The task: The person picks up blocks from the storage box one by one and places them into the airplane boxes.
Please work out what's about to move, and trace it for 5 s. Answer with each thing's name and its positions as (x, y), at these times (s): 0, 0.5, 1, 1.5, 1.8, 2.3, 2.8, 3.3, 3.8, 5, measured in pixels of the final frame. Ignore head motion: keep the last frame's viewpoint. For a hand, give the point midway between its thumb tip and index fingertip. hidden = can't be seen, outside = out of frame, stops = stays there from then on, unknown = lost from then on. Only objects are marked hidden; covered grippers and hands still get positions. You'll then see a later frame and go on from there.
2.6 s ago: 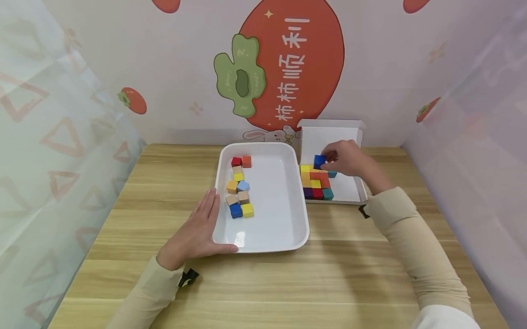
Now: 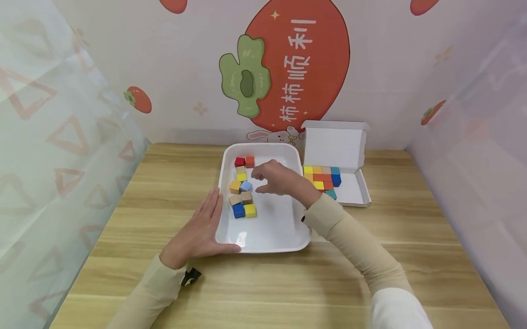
plain wooden cube: (246, 197) (246, 197) (246, 197) (255, 181) (283, 175) (340, 175) (342, 188) (339, 188) stops
right hand: (253, 187) (247, 197) (243, 200) (255, 183) (284, 176) (342, 177) (346, 188) (343, 188) (332, 177) (245, 186)

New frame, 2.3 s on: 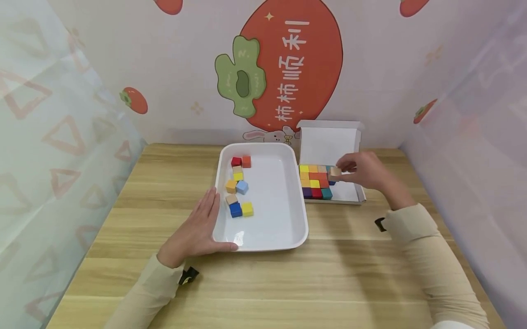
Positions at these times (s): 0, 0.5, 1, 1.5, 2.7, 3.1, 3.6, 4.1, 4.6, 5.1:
plain wooden cube: (334, 173) (337, 186) (334, 186) stops
light blue cube: (242, 187) (242, 187) (242, 187) (242, 187) (242, 187) (242, 185) (251, 175) (291, 175) (337, 181) (338, 193)
right hand: (337, 175) (341, 186) (338, 186) (327, 175) (242, 186) (240, 189) (250, 177) (292, 177) (340, 182) (341, 194)

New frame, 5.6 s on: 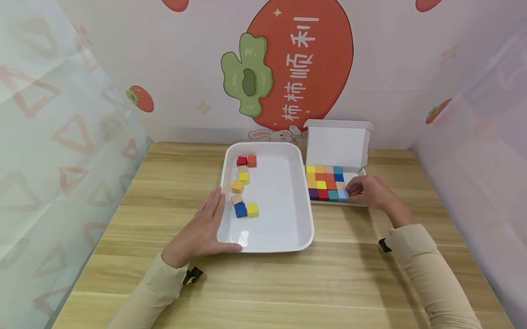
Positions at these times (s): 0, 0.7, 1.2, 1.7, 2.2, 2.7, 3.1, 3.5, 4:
yellow cube: (253, 209) (253, 209) (253, 209) (253, 209) (252, 209) (254, 200) (274, 187) (330, 179) (354, 178)
right hand: (348, 198) (339, 186) (292, 180) (252, 188) (252, 210) (253, 202) (275, 189) (332, 182) (359, 180)

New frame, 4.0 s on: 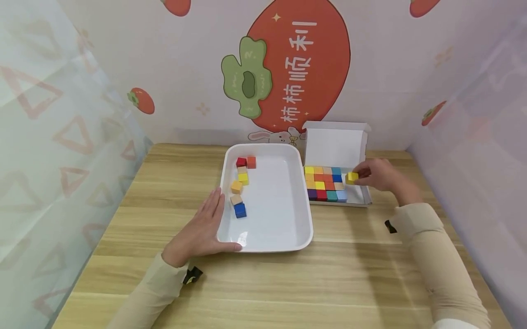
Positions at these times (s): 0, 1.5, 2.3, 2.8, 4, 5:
dark blue cube: (240, 210) (240, 210) (240, 210) (240, 210) (260, 191) (350, 175)
right hand: (356, 180) (337, 172) (260, 183) (243, 205) (263, 194) (357, 176)

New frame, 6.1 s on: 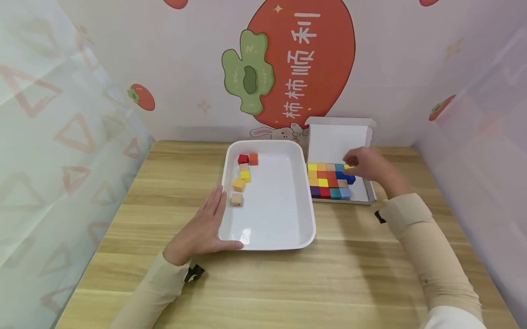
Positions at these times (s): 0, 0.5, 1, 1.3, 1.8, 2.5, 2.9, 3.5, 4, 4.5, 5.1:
plain wooden cube: (237, 199) (237, 199) (237, 199) (236, 198) (245, 184) (317, 173) (362, 173) (355, 187) stops
right hand: (344, 169) (271, 168) (238, 195) (237, 202) (246, 188) (321, 176) (366, 175) (360, 189) (358, 188) (348, 173) (283, 165)

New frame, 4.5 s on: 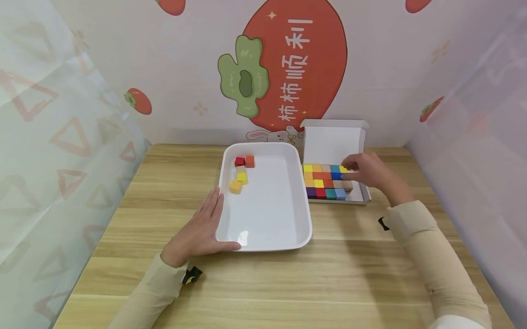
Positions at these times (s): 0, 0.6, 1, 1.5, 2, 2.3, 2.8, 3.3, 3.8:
light orange cube: (236, 186) (236, 186) (236, 186) (236, 186) (236, 186) (241, 176) (290, 174) (341, 176) (355, 189)
right hand: (343, 173) (279, 167) (249, 175) (238, 187) (236, 188) (242, 178) (293, 176) (347, 178) (360, 191)

